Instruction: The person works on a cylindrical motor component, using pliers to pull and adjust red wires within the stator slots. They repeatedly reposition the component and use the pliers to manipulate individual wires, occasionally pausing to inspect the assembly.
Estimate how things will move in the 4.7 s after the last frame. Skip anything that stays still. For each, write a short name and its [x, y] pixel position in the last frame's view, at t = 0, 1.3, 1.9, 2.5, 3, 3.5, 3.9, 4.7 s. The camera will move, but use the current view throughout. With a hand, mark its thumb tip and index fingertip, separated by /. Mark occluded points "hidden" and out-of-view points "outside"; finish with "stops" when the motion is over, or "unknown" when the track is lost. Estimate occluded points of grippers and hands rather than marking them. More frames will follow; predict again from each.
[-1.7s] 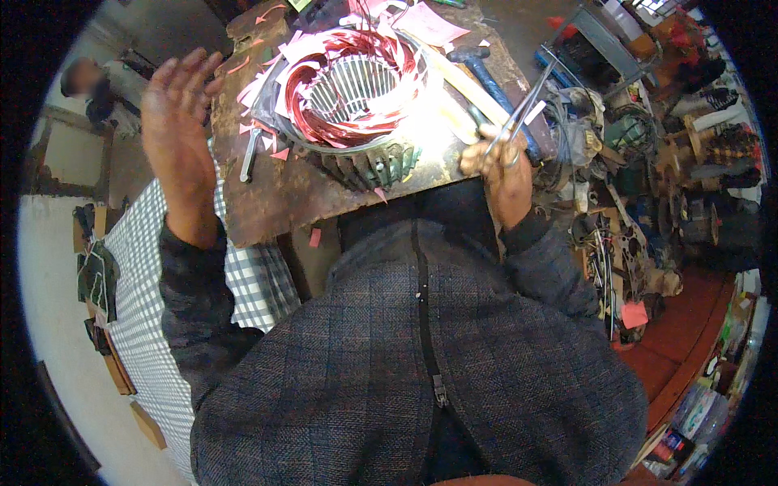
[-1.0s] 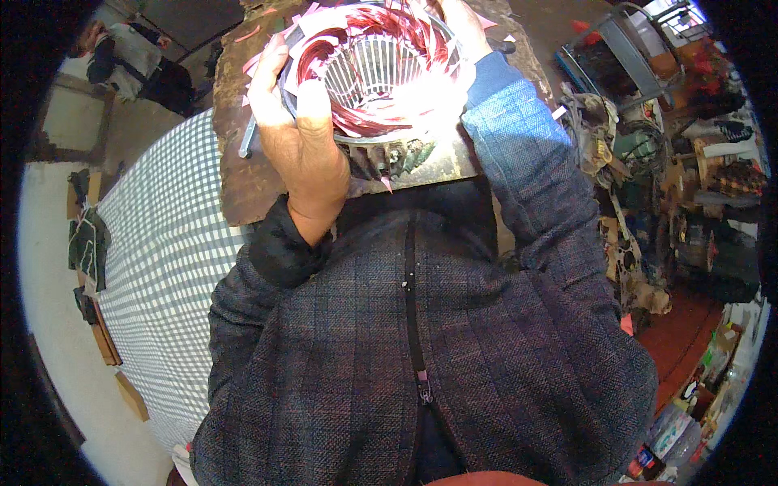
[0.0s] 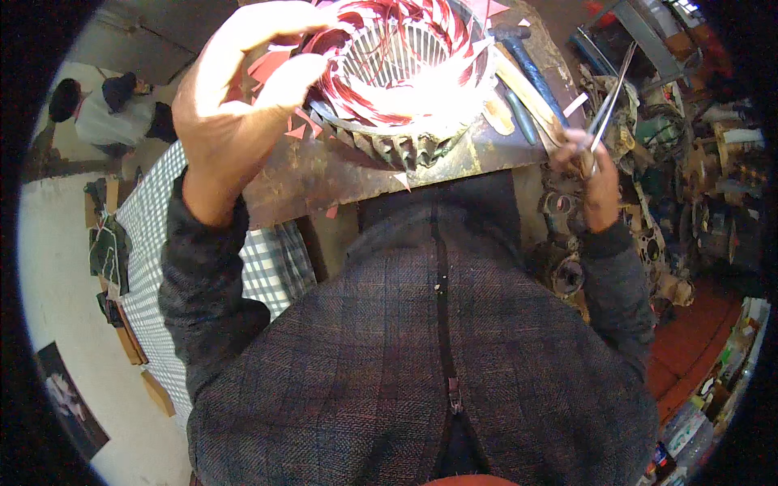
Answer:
motor stator with red windings: [399, 75] [408, 78] [407, 81] [410, 82] [405, 83] [402, 85] [399, 87] [387, 87]
long metal scissors: [608, 107] [532, 134] [527, 128] [520, 123] [514, 129] [513, 134] [515, 136] [522, 140]
left hand: [293, 60]/[305, 18] [364, 85]/[380, 70] [380, 98]/[388, 87] [353, 93]/[355, 83] [368, 88]/[385, 91] [366, 87]/[382, 86] [369, 85]/[385, 84] [380, 76]/[383, 70]
right hand: [580, 150]/[569, 131] [632, 174]/[613, 117] [637, 166]/[616, 111] [633, 157]/[607, 97] [609, 168]/[598, 120] [608, 203]/[602, 152] [602, 218]/[606, 168] [628, 282]/[643, 239]

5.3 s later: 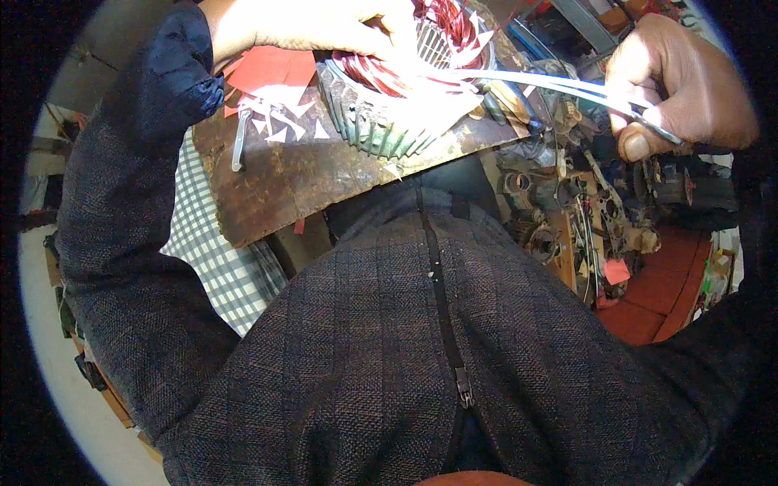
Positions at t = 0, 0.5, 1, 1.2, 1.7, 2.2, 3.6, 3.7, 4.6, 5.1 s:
long metal scissors: [541, 83] [543, 66] [527, 51] [528, 61] [427, 233] [376, 222] [477, 160] [491, 143] [510, 76] [505, 70]
left hand: [398, 53]/[399, 60] [404, 61]/[393, 61] [408, 57]/[401, 57] [367, 18]/[368, 20] [294, 62]/[302, 30] [391, 127]/[396, 88] [367, 80]/[366, 29] [361, 66]/[361, 20] [413, 66]/[421, 45] [426, 48]/[418, 39]
right hand: [630, 162]/[629, 136] [647, 135]/[624, 121] [608, 110]/[580, 94] [620, 128]/[602, 93] [527, 202]/[505, 131] [472, 166]/[448, 111] [548, 143]/[544, 95] [562, 135]/[561, 89] [588, 90]/[577, 55] [583, 87]/[577, 52]

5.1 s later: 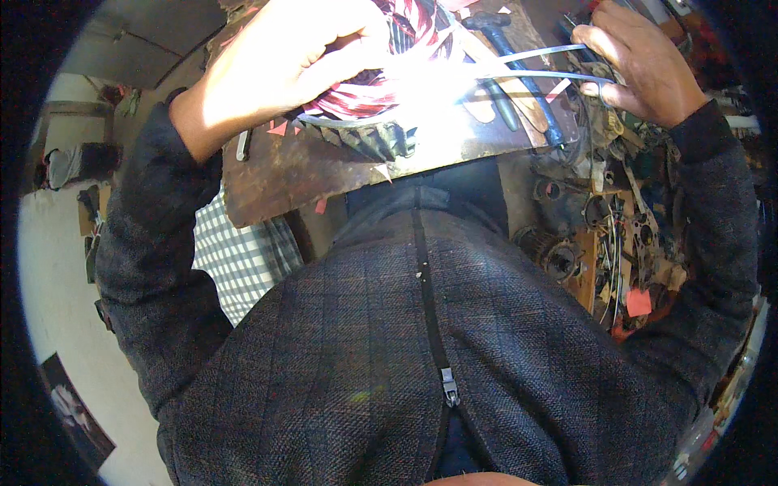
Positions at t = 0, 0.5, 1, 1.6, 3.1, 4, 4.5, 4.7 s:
motor stator with red windings: [374, 68] [373, 74] [374, 75] [372, 78] [366, 81] [361, 79] [367, 68] [367, 70]
long metal scissors: [498, 67] [490, 68] [479, 71] [489, 85] [477, 26] [397, 232] [344, 205] [343, 207]
pink insulation paper scrap: hidden hidden hidden hidden [356, 81] [189, 46] hidden hidden
left hand: [370, 52]/[366, 42] [342, 83]/[341, 79] [342, 86]/[338, 77] [349, 91]/[356, 81] [346, 74]/[351, 67] [180, 55]/[178, 43] [393, 127]/[389, 83] [390, 132]/[389, 89]
right hand: [598, 92]/[590, 48] [597, 86]/[592, 53] [583, 77]/[571, 39] [611, 129]/[600, 76] [658, 212]/[637, 121] [524, 265]/[519, 204] [455, 148]/[415, 101] [449, 136]/[411, 102]

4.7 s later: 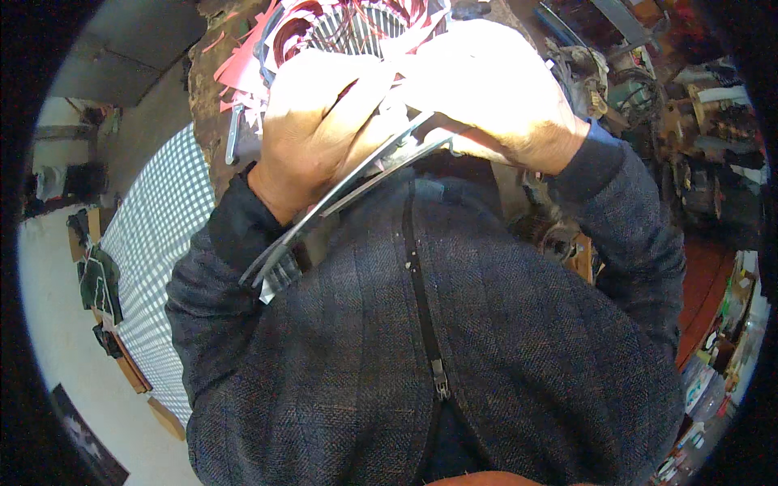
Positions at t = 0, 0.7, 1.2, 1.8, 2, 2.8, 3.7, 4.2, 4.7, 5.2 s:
long metal scissors: [344, 194] [344, 170] [328, 156] [356, 184] [355, 189] [339, 186] [331, 172] [392, 177] [368, 191] [363, 177]
left hand: [386, 116]/[385, 72] [403, 106]/[384, 62] [380, 102]/[367, 59] [355, 41]/[363, 28] [357, 36]/[360, 24] [335, 80]/[354, 56] [382, 54]/outside [380, 68]/[365, 54] [351, 70]/[376, 49] [322, 120]/[330, 62]
right hand: [445, 117]/[406, 84] [459, 133]/[431, 85] [445, 125]/[417, 66] [470, 154]/[447, 101] [467, 154]/[446, 108] [442, 138]/[406, 93] [451, 137]/[413, 83] [500, 149]/[487, 107] [477, 153]/[461, 111] [476, 133]/[456, 85]

